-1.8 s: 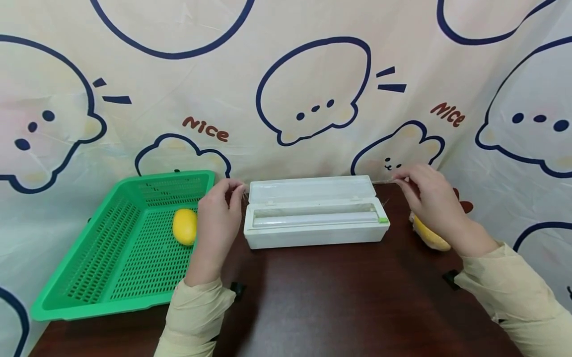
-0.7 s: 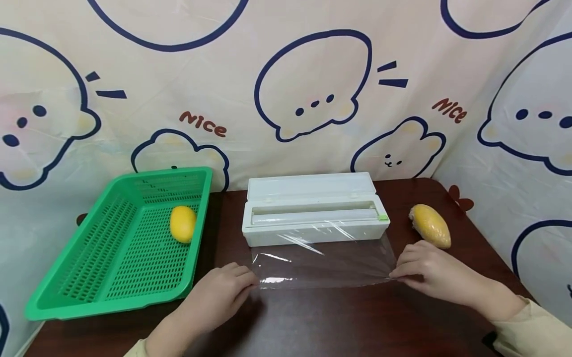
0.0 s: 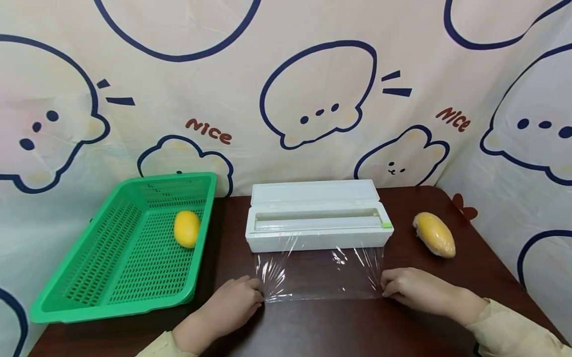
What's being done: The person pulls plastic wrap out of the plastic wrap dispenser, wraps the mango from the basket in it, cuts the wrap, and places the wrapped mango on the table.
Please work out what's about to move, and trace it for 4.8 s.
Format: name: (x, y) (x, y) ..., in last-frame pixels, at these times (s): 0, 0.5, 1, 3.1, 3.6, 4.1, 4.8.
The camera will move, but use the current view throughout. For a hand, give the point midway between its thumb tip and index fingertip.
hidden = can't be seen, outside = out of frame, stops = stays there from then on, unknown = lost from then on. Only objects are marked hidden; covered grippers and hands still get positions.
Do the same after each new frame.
yellow mango: (187, 229) (187, 229) (187, 229) hidden hidden (160, 210) (231, 195)

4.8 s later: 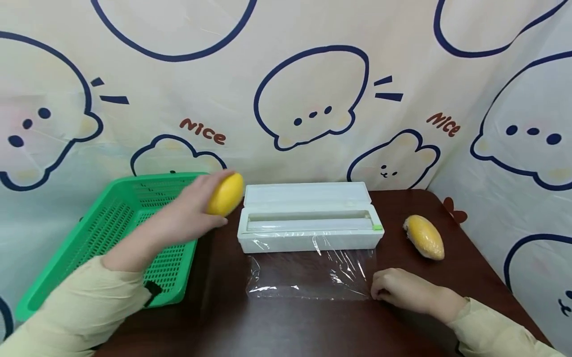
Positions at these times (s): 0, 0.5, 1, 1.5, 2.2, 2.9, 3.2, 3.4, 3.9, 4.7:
yellow mango: (224, 195) (307, 231) (315, 262) (318, 272) stops
left hand: (225, 194) (304, 234) (310, 265) (314, 275) stops
right hand: (369, 299) (369, 300) (369, 300) (370, 300) (371, 299) (374, 300) (371, 297) (369, 293) (361, 277) (325, 259)

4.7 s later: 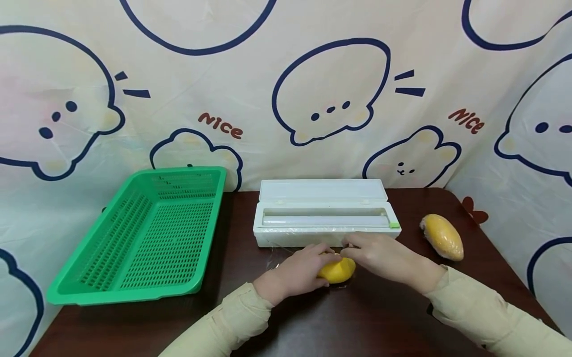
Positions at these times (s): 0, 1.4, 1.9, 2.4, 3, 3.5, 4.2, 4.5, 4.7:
clear plastic wrap sheet: (328, 263) (325, 263) (322, 261) (310, 261) (310, 262) (308, 263) (323, 258) stops
left hand: (330, 270) (328, 266) (324, 262) (269, 261) (266, 273) (269, 267) (307, 271) (317, 268) (322, 264)
right hand: (341, 255) (326, 273) stops

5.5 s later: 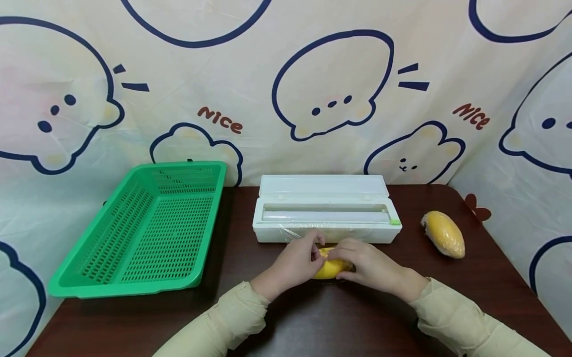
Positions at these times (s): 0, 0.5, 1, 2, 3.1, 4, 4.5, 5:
yellow mango: (328, 264) (328, 264) (329, 264) (330, 259) (327, 255) (326, 247) (328, 246) (328, 243)
clear plastic wrap sheet: (327, 256) (327, 256) (328, 257) (329, 254) (327, 251) (326, 245) (328, 244) (328, 241)
left hand: (317, 252) (322, 261) (317, 274) (319, 267) (319, 253) (316, 242) (324, 262) (315, 243)
right hand: (326, 267) (328, 268) (329, 270) (327, 259) (323, 254) (323, 250) (322, 245) (323, 242)

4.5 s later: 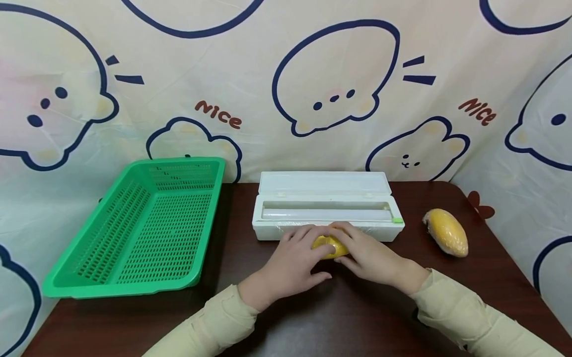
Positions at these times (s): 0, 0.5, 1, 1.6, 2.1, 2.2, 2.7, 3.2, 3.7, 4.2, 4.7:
left hand: (326, 262) (316, 242) (315, 241) (311, 238) (308, 237) (307, 238) (307, 241) (308, 243) (308, 244) stops

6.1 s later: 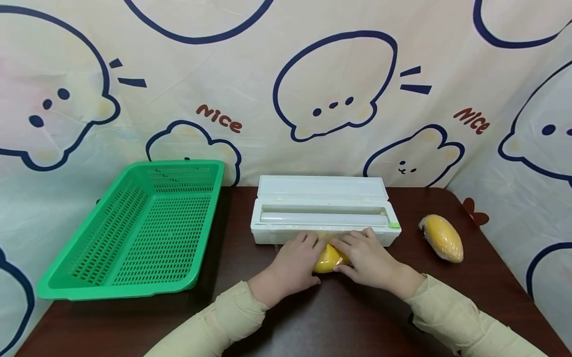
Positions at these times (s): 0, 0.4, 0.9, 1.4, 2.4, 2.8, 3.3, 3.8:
yellow mango: (326, 257) (326, 256) (327, 256) (327, 258) (324, 254) (327, 249) (327, 246) (323, 246)
left hand: (316, 262) (312, 257) (312, 256) (311, 258) (315, 253) (318, 253) (311, 244) (309, 245)

